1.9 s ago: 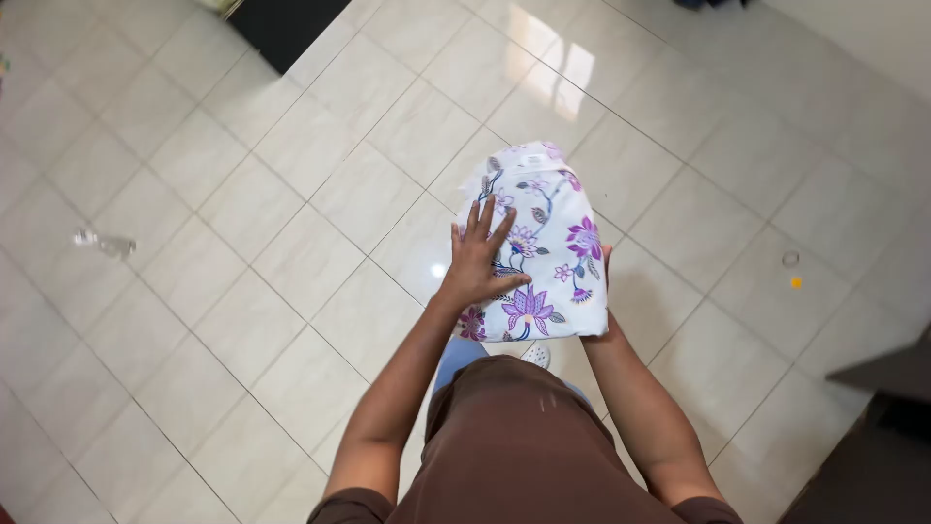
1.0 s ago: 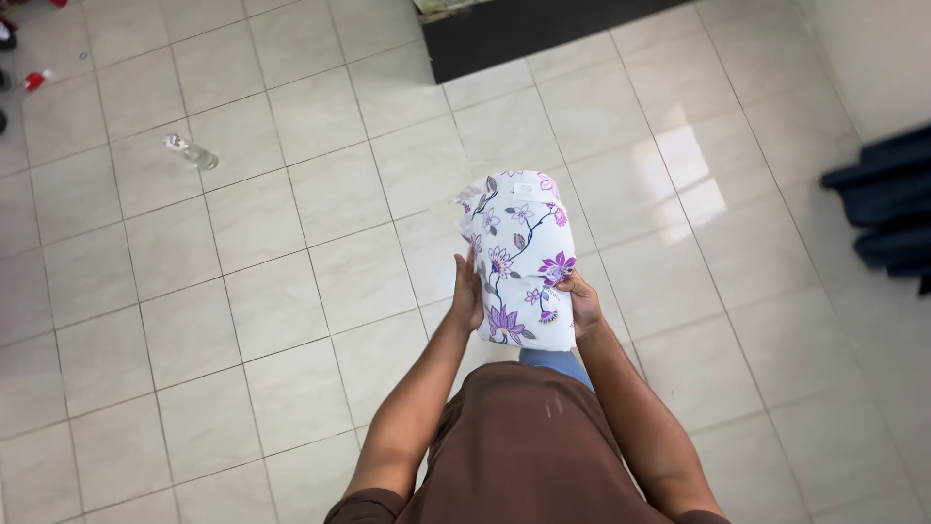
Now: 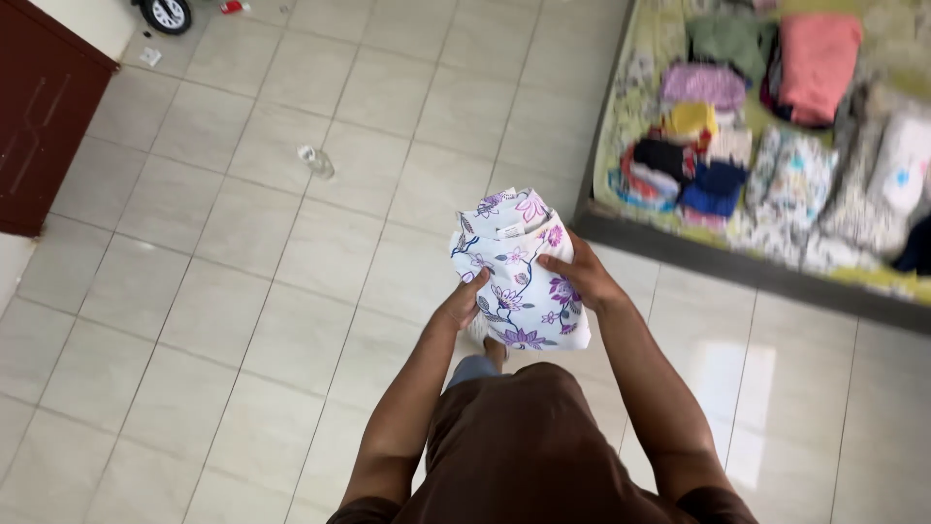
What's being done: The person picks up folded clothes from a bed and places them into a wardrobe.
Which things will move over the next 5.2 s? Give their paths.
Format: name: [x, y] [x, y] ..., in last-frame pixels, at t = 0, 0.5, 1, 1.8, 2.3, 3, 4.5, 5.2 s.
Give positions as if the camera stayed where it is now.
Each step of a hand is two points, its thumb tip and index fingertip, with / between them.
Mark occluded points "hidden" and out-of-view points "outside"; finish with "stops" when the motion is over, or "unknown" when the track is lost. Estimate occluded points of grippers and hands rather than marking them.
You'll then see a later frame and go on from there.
folded white cloth with purple flowers: [521, 271] [481, 80] outside outside outside outside outside outside
left hand: [490, 272]/[497, 263] [456, 97]/[459, 58] outside outside outside outside outside outside
right hand: [538, 258]/[538, 235] [496, 32]/[491, 20] outside outside outside outside outside outside

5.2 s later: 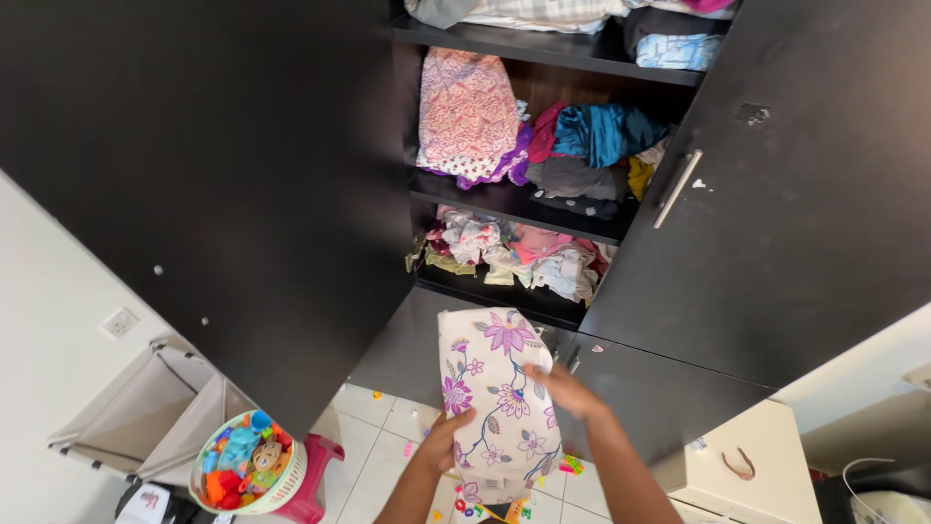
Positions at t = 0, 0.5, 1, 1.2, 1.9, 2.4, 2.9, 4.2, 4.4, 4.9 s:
folded white cloth with purple flowers: [498, 400] [493, 391] [502, 383] [512, 392] [654, 414] [732, 453] [716, 461] [565, 347] [608, 356] [672, 340]
black wardrobe door: [778, 204] [814, 206] outside outside outside outside stops
left hand: [473, 411]/[480, 395] [473, 400]/[494, 393] [478, 394]/[489, 380] [487, 402]/[497, 383] [625, 423]/[635, 405] [684, 446]/[679, 426] [714, 449]/[689, 401] [513, 325]/[504, 309] [537, 325]/[540, 300] [612, 330]/[651, 323]
right hand: [527, 370]/[521, 359] [674, 191]/[704, 179] [731, 335]/[742, 322] [882, 477]/[904, 459] outside [776, 493]/[758, 461] [775, 485]/[719, 449] [635, 370]/[636, 355] [669, 381]/[680, 362] [727, 340]/[707, 331]

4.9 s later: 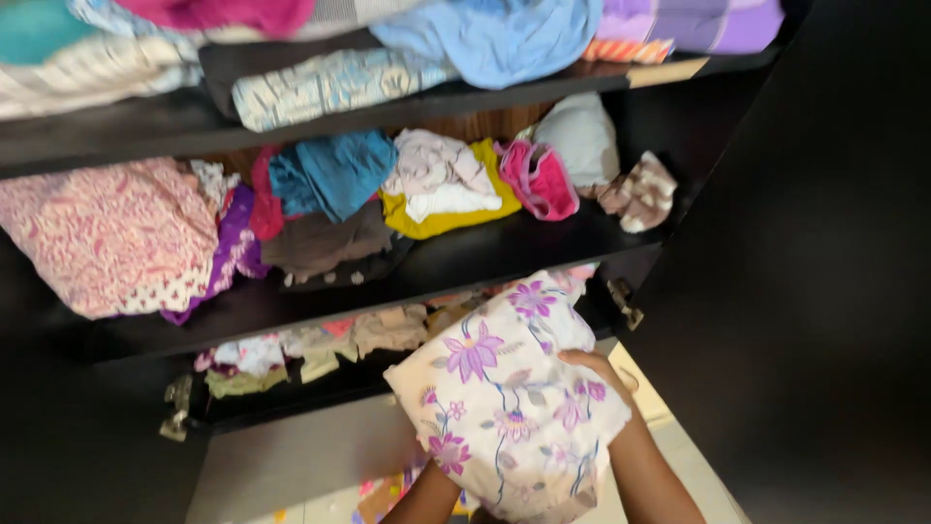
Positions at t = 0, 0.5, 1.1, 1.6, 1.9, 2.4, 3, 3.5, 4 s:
folded white cloth with purple flowers: [512, 396] [477, 435] [495, 419] [522, 394] [550, 402] [552, 345] [605, 347] [605, 356] [612, 286]
brown and white sock: [640, 194] [640, 194] [640, 194] [640, 194] [640, 194] [640, 194] [640, 194] [638, 204] [570, 180]
light grey folded garment: [579, 140] [579, 140] [579, 140] [579, 140] [579, 140] [579, 140] [579, 140] [568, 149] [511, 148]
small bright pink garment: [540, 180] [540, 180] [540, 180] [540, 180] [540, 180] [540, 180] [540, 180] [525, 189] [476, 182]
left hand: [434, 464]/[480, 403] [459, 406]/[466, 376] [435, 392]/[404, 351] [472, 391]/[505, 383] [493, 371]/[536, 380] [502, 319]/[508, 315] [512, 347]/[525, 330] [630, 216]/[623, 158] [570, 211]/[556, 173]
right hand: [563, 353]/[545, 342] [499, 412]/[507, 368] [535, 421]/[524, 387] [568, 392]/[565, 354] [589, 388]/[593, 352] [589, 326]/[591, 289] [668, 370]/[658, 338] [670, 366]/[667, 330] [674, 297]/[678, 247]

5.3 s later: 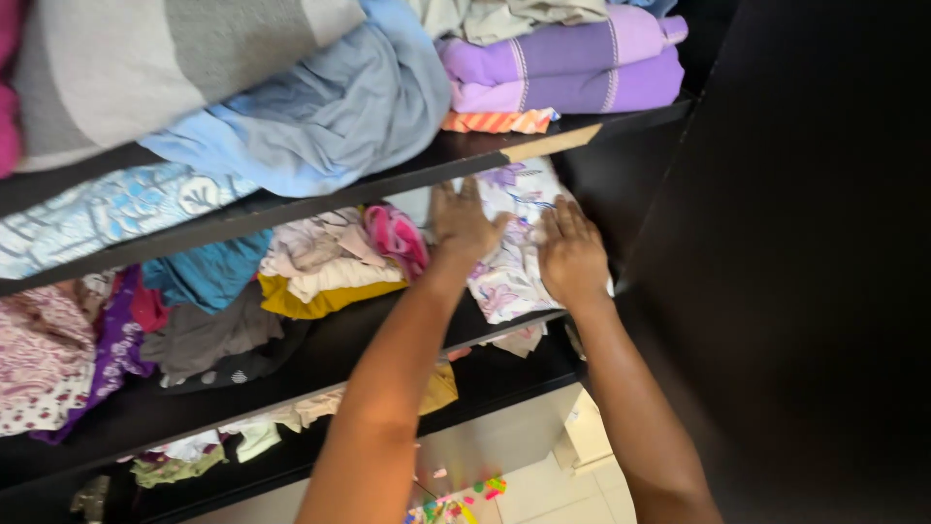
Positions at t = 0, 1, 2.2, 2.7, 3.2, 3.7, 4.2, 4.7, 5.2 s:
left hand: [514, 218]/[473, 176] [527, 322]/[510, 276] outside outside outside outside outside outside outside
right hand: [548, 243]/[550, 213] [502, 238]/[511, 206] outside outside outside outside outside outside outside

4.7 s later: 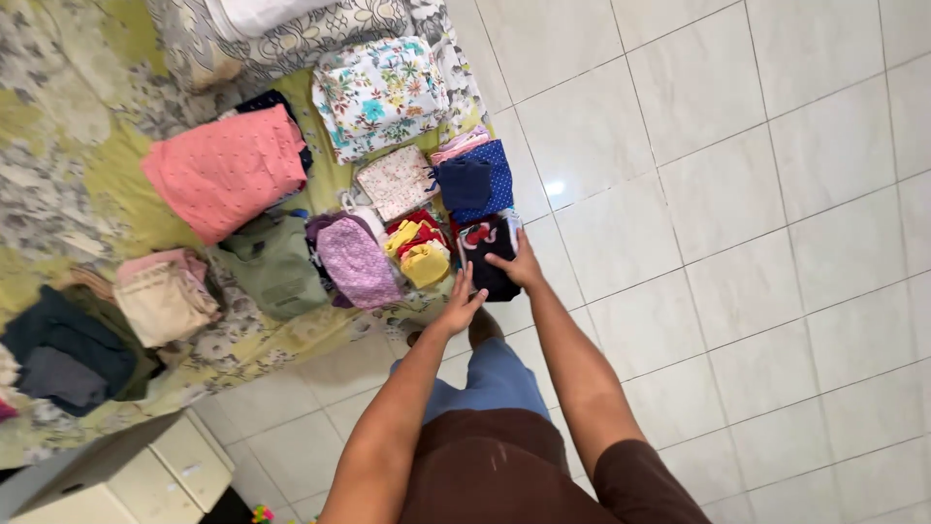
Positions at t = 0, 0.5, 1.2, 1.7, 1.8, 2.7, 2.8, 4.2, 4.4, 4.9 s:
stack of folded clothes with black printed top piece: [490, 258] [500, 257] [503, 248] [497, 266] [495, 266] [495, 270] [505, 268] outside outside outside
left hand: [486, 291]/[469, 262] [492, 261]/[463, 254] [498, 246]/[458, 235] [487, 270]/[465, 253] [483, 268]/[459, 253] [495, 271]/[463, 249] [501, 264]/[475, 253] outside outside outside
right hand: [484, 257]/[517, 226] [497, 255]/[526, 222] [499, 248]/[523, 211] [496, 269]/[520, 235] [493, 273]/[517, 235] [496, 276]/[511, 232] [503, 268]/[512, 234] outside outside outside

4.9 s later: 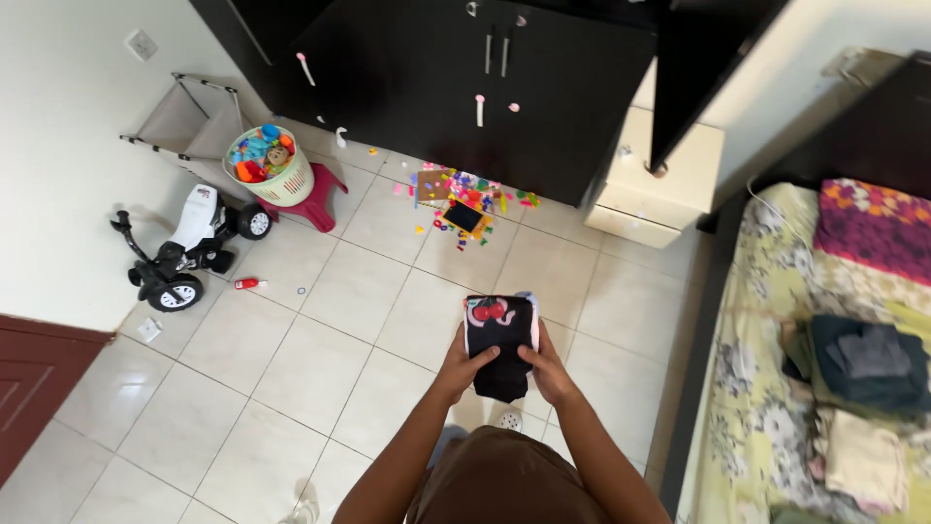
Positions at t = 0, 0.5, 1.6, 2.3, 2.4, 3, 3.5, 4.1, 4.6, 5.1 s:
stack of folded clothes with black printed top piece: [500, 342] [481, 215] outside outside outside hidden hidden outside outside hidden
left hand: [498, 350]/[483, 316] [472, 209]/[465, 191] outside outside outside outside outside outside [475, 54]/[485, 54] [508, 208]/[514, 215]
right hand: [518, 348]/[524, 313] [491, 202]/[500, 182] outside outside outside outside outside outside [467, 68]/[474, 61] [498, 282]/[506, 285]

